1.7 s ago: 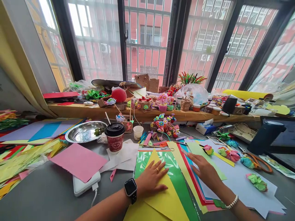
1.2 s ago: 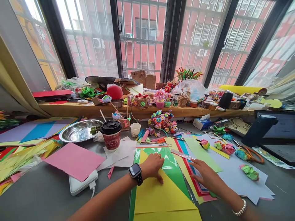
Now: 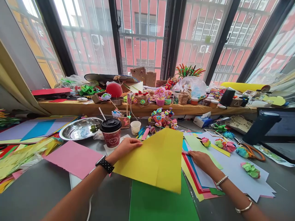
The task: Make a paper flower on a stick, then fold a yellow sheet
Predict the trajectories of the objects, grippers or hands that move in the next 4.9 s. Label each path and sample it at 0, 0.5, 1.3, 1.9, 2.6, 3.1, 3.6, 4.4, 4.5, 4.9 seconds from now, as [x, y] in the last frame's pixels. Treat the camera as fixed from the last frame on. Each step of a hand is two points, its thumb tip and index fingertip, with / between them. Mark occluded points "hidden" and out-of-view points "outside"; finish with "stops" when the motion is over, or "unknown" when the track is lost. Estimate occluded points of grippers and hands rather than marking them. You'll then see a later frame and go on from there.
folded yellow paper sheet: [154, 161] [155, 171] [156, 170] [158, 174] [157, 174] [158, 177] [158, 181] [160, 172] stops
small pink patterned ruler: [185, 153] [188, 147] [185, 148] [186, 148] [185, 143] [172, 154] [162, 165] [160, 161] stops
left hand: [144, 145]/[143, 149] [144, 165]/[144, 155] [149, 170]/[151, 173] [149, 165]/[146, 174] [152, 175]/[155, 165] [160, 187]/[157, 166] [155, 194]/[156, 170] [161, 164]/[160, 149] stops
right hand: [193, 155]/[189, 154] [194, 148]/[192, 151] [193, 151]/[191, 153] [193, 150]/[191, 152] [192, 149]/[190, 148] [172, 162]/[168, 154] [159, 171]/[157, 152] [168, 148]/[166, 145] [168, 147]/[167, 145] [171, 145]/[169, 146]

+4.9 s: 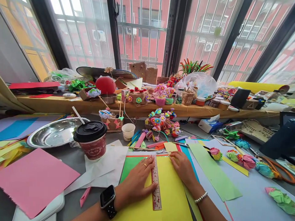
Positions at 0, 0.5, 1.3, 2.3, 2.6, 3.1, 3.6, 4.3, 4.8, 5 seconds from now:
folded yellow paper sheet: [155, 198] [156, 191] [154, 204] stops
right hand: [172, 158]/[169, 158] [170, 160]/[175, 161] [173, 158]/[175, 160] [170, 160]/[173, 158] [168, 158]/[174, 157] [169, 157]/[171, 159] [170, 157]/[171, 159] [169, 158]/[169, 158] [169, 160]/[168, 161] [169, 159]/[168, 161]

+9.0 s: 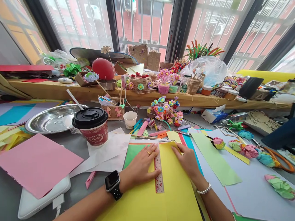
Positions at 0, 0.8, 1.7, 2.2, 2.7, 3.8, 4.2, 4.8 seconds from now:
right hand: [173, 146]/[171, 145] [171, 149]/[167, 149] [166, 155]/[160, 153] [173, 145]/[173, 145] [174, 145]/[174, 149] [170, 146]/[166, 148] [165, 149]/[163, 155] [167, 152]/[166, 160]

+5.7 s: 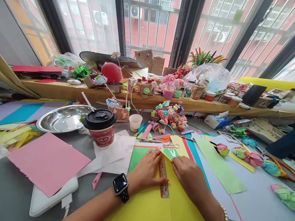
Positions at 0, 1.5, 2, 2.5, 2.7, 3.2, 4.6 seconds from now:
folded yellow paper sheet: [158, 193] [155, 203] [160, 198] [161, 191] [161, 188] [163, 190] [163, 185]
small pink patterned ruler: [163, 173] [163, 173] [163, 173] [162, 166] [165, 177] [166, 191] [165, 185]
right hand: [178, 161]/[176, 171] [180, 180]/[174, 192] [184, 172]/[190, 184] unknown

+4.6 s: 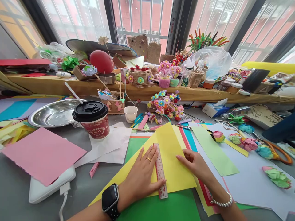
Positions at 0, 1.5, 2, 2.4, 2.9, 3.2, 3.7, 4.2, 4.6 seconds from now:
folded yellow paper sheet: [158, 171] [146, 170] [144, 169] [149, 170] [146, 166] [145, 167] [150, 170] [155, 169] [159, 168]
left hand: [165, 182]/[161, 152] [164, 182]/[166, 154] [165, 174]/[166, 156] [167, 193]/[162, 156] [167, 187]/[162, 150] [166, 185]/[161, 152] [168, 190]/[162, 157] unknown
right hand: [177, 156]/[178, 160] [170, 169]/[166, 178] [166, 178]/[161, 187] [185, 178]/[182, 184] [179, 191]/[173, 186] [183, 195]/[178, 194] [186, 179]/[184, 182] [194, 189]/[187, 171] [194, 176]/[186, 178]

